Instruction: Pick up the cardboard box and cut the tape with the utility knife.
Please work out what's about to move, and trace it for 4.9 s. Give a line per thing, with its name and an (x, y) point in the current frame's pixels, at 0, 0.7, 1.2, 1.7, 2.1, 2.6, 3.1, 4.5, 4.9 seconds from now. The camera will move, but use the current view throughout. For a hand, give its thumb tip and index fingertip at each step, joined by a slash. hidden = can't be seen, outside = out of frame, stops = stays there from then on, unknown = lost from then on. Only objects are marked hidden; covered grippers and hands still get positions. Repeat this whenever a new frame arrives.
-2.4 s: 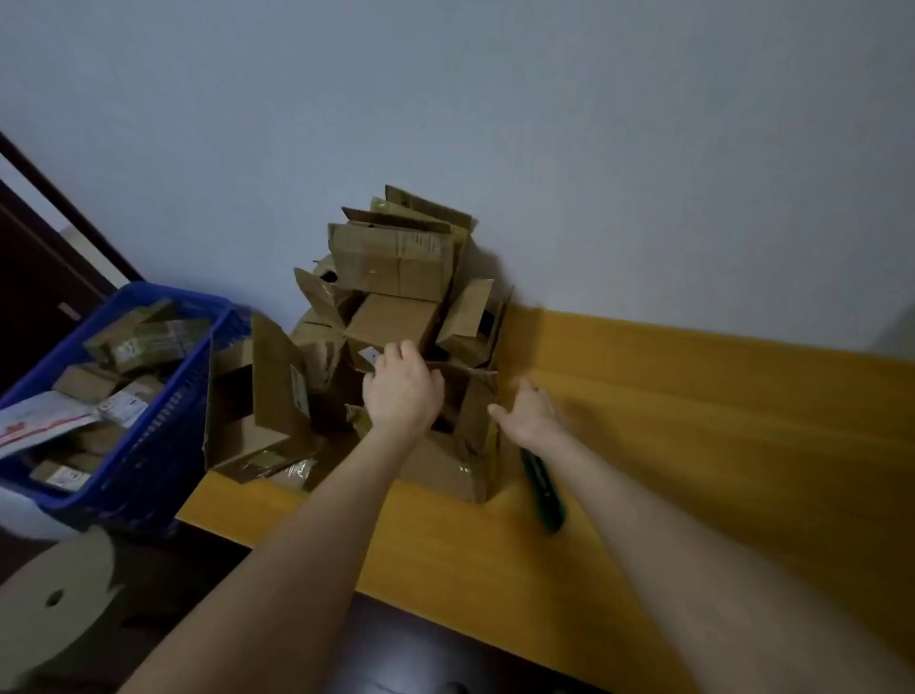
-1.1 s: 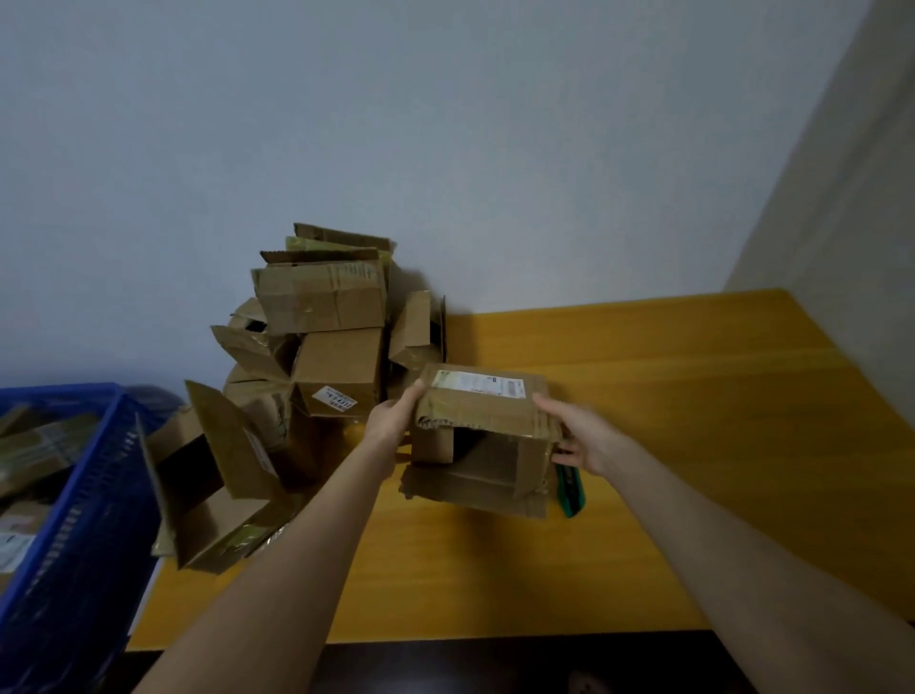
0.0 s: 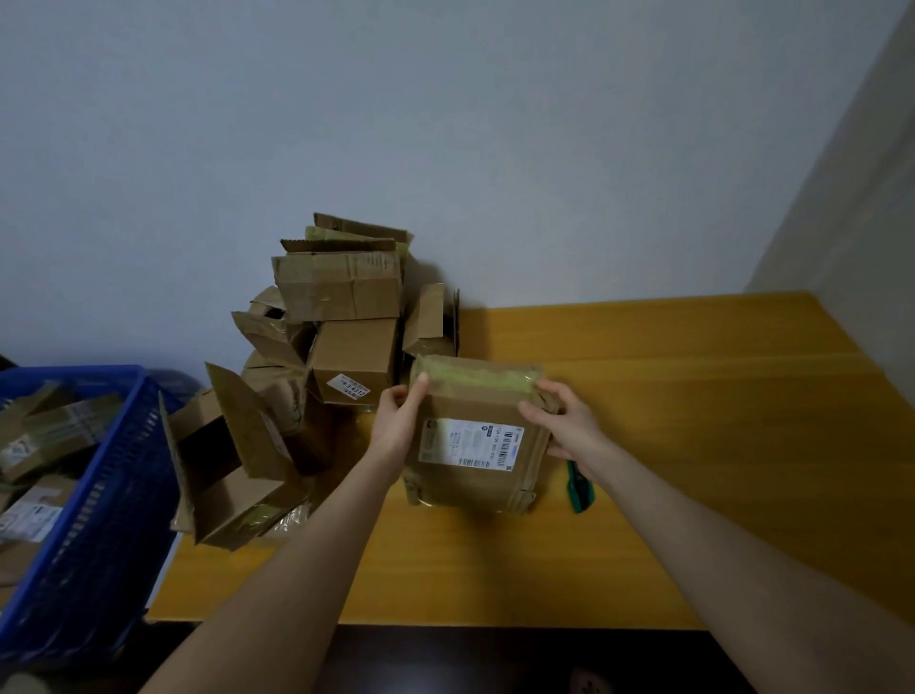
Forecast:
taped cardboard box with white shipping label: (475, 435) (466, 413) (477, 419) (478, 439) (478, 447) (479, 451) (480, 455) (481, 466) (481, 466)
green and black utility knife: (578, 484) (578, 484) (578, 444) (587, 400) (579, 406) (587, 415) (592, 430) (559, 447) (555, 455)
left hand: (425, 377)/(411, 390) (488, 430)/(481, 341) (490, 447)/(492, 356) (498, 465)/(492, 372) (500, 467)/(490, 378) (500, 474)/(493, 383) (506, 480)/(501, 389) (513, 488)/(512, 402) (511, 485)/(510, 401)
right hand: (515, 406)/(530, 381) (526, 410)/(515, 398) (569, 474)/(594, 461) (571, 425)/(572, 416) (570, 427)/(563, 429) (576, 415)/(570, 436) (568, 426)/(574, 433) (589, 482)/(566, 428) (594, 494)/(567, 437)

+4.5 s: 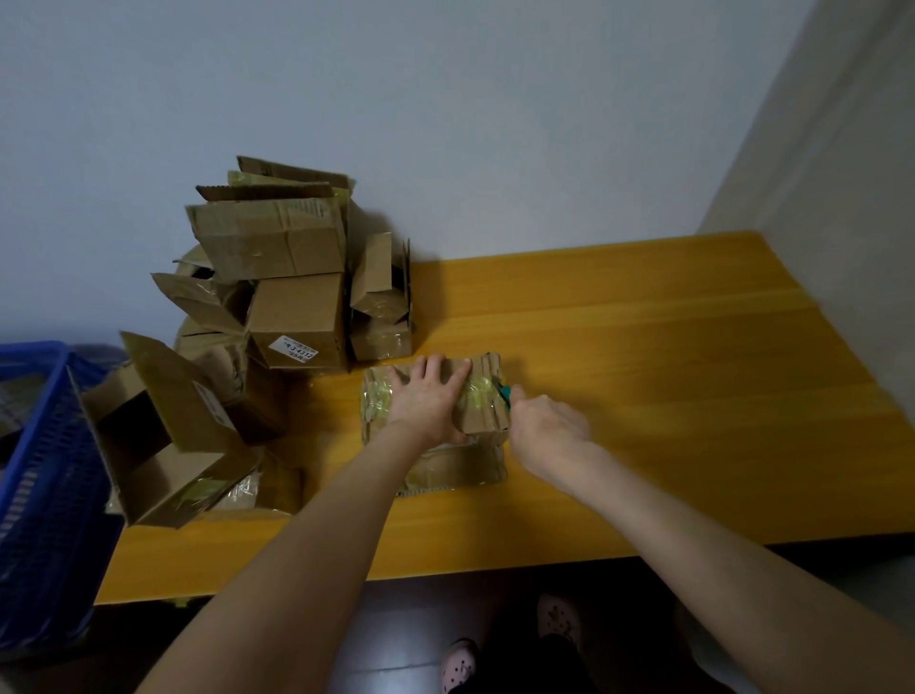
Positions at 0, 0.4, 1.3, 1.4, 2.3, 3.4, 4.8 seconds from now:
taped cardboard box with white shipping label: (437, 421) (438, 421) (437, 424) (438, 424) (442, 418) (429, 397) (424, 392)
green and black utility knife: (505, 395) (505, 403) (506, 410) (511, 415) (494, 340) (510, 395) (520, 410)
left hand: (471, 440)/(467, 354) (469, 437)/(465, 354) (469, 437)/(461, 354) (468, 437)/(462, 354) (424, 389)/(406, 428) (452, 427)/(424, 340) (446, 431)/(430, 342)
right hand: (543, 428)/(521, 377) (549, 439)/(522, 386) (529, 432)/(517, 411) (530, 435)/(520, 420) (479, 332)/(488, 344) (509, 390)/(505, 388) (528, 426)/(532, 414)

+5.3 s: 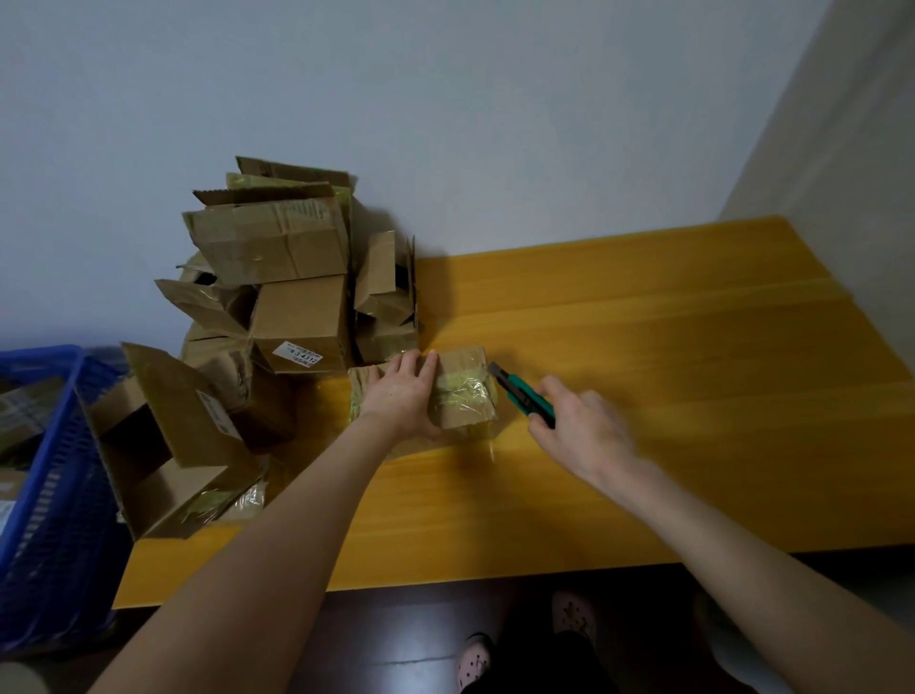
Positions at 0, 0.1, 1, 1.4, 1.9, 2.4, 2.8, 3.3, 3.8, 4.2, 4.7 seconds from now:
taped cardboard box with white shipping label: (427, 396) (426, 396) (457, 426) (466, 422) (474, 426) (474, 426) (469, 425) (474, 417) (477, 411) (477, 410) (467, 416)
green and black utility knife: (526, 398) (520, 404) (513, 407) (510, 368) (482, 382) (468, 384) (479, 430) (519, 381) (552, 400) (552, 455) (552, 455)
left hand: (446, 432)/(432, 343) (445, 433)/(432, 344) (471, 409)/(421, 362) (463, 399)/(424, 394) (464, 404)/(434, 400) (465, 411)/(431, 401) (454, 416)/(427, 403) (451, 402)/(427, 393) (482, 403)/(413, 356) (479, 405)/(410, 351) (467, 396)/(429, 375)
right hand: (535, 406)/(540, 390) (527, 415)/(532, 398) (507, 398)/(510, 405) (509, 364)/(518, 368) (495, 384)/(497, 362) (497, 388)/(486, 367) (516, 432)/(502, 426) (531, 380)/(534, 362) (553, 402)/(565, 406) (489, 381)/(502, 379) (493, 399)/(507, 391)

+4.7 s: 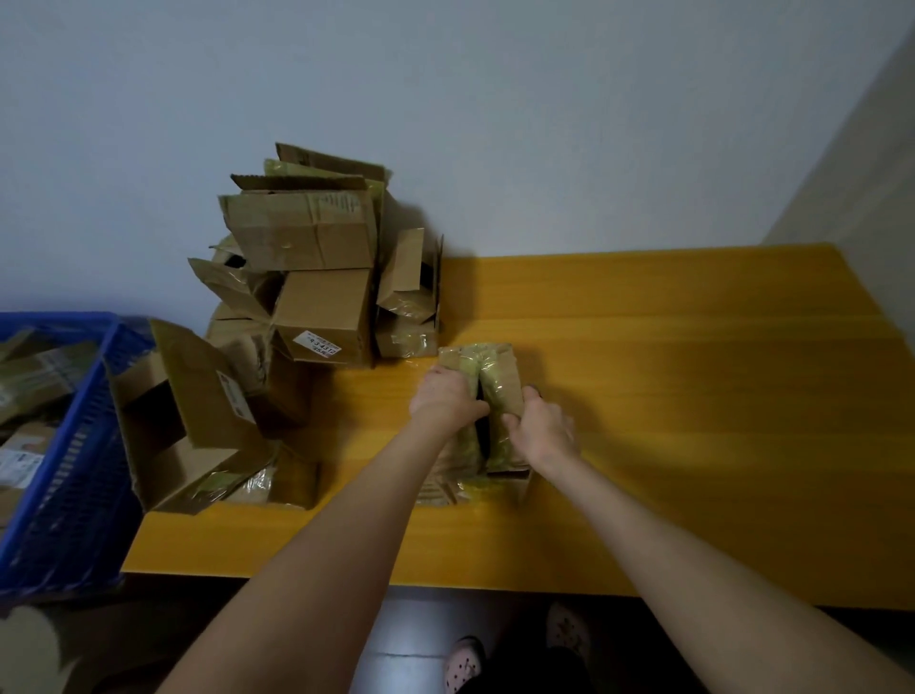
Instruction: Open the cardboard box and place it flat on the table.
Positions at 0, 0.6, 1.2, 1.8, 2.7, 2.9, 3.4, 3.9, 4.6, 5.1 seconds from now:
taped cardboard box with white shipping label: (479, 424) (475, 423) (471, 412) (477, 437) (463, 411) (458, 413) (482, 406) (482, 406) (496, 403) (482, 372)
left hand: (481, 404)/(445, 378) (435, 392)/(445, 389) (416, 379)/(422, 370) (452, 378)/(461, 351) (397, 360)/(335, 324) (433, 402)/(352, 365) (399, 398)/(405, 395) (419, 376)/(407, 403) (446, 383)/(421, 334) (420, 403)/(434, 327)
right hand: (507, 409)/(522, 402) (517, 411)/(539, 367) (525, 406)/(533, 401) (497, 416)/(550, 352) (536, 370)/(550, 401) (530, 377)/(539, 408) (569, 385)/(567, 403) (566, 429)/(553, 404) (545, 389)/(545, 380) (547, 359)/(551, 350)

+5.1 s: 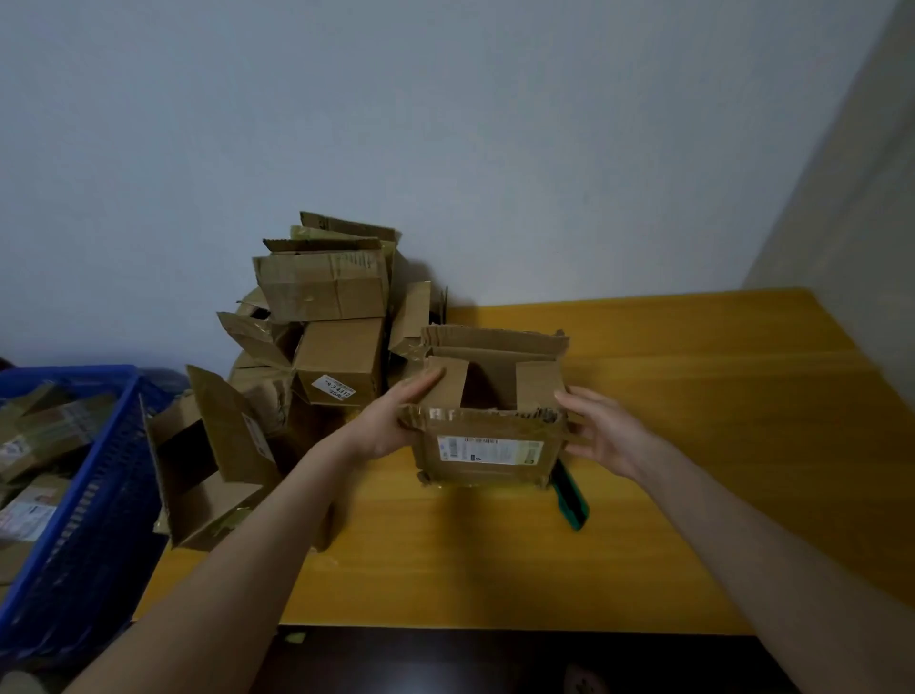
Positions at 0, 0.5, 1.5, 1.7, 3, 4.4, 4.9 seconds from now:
taped cardboard box with white shipping label: (489, 406) (482, 433) (499, 415) (504, 416) (529, 413) (491, 474) (484, 485)
green and black utility knife: (568, 495) (568, 495) (568, 495) (568, 495) (568, 495) hidden (578, 446)
left hand: (432, 437)/(444, 367) (470, 429)/(412, 388) (418, 380)/(426, 380) (426, 378)/(434, 375) (438, 378)/(447, 369) (421, 448)/(409, 430) (425, 455)/(409, 443)
right hand: (547, 391)/(551, 386) (487, 414)/(538, 398) (524, 423)/(598, 371) (540, 416)/(610, 370) (630, 398)/(617, 398) (575, 484)/(572, 476) (595, 468)/(601, 449)

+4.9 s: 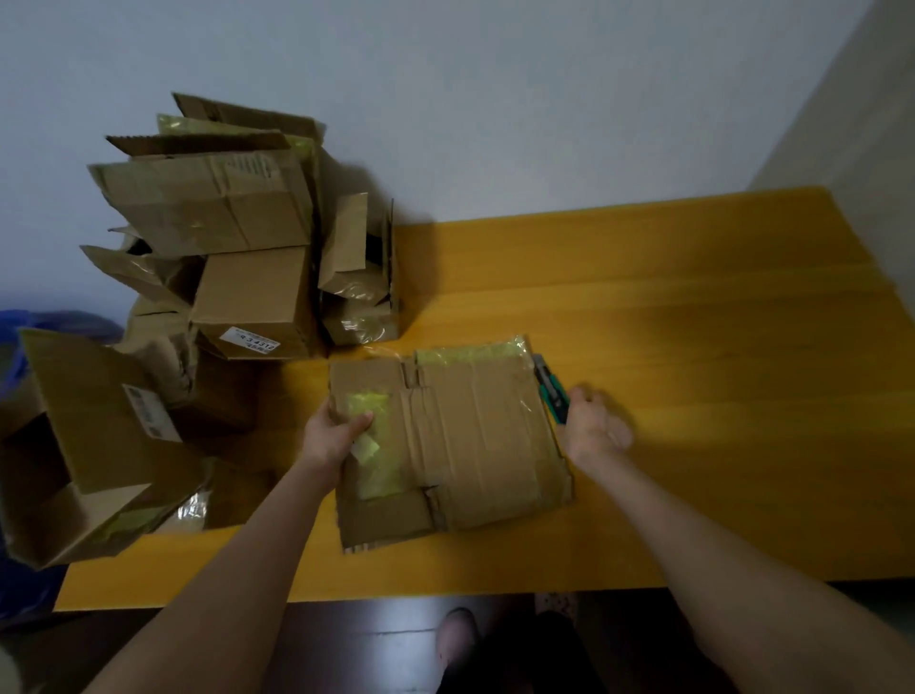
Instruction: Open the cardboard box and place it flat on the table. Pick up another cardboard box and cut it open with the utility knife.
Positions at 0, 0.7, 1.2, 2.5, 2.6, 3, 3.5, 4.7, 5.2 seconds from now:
taped cardboard box with white shipping label: (446, 442) (469, 426) (469, 425) (463, 443) (460, 449) (483, 436) (664, 320) (706, 278) (706, 278)
green and black utility knife: (553, 392) (589, 384) stops
open cardboard box with printed marking: (207, 197) (207, 197) (207, 197) (207, 197) (207, 197) (207, 197) (207, 197) (207, 197) (228, 206)
left hand: (374, 414)/(356, 399) (461, 407)/(440, 367) (459, 404)/(435, 364) (383, 453)/(350, 425) (382, 456)/(352, 437) (385, 440)/(391, 446) (579, 326)/(574, 304) (386, 282)/(396, 246) (138, 216)/(79, 178)
right hand: (572, 416)/(579, 392) (464, 406)/(470, 363) (463, 406)/(472, 369) (520, 463)/(580, 426) (516, 464)/(568, 437) (580, 438)/(603, 415) (679, 336)/(714, 305) (417, 296)/(421, 238) (240, 223)/(294, 165)

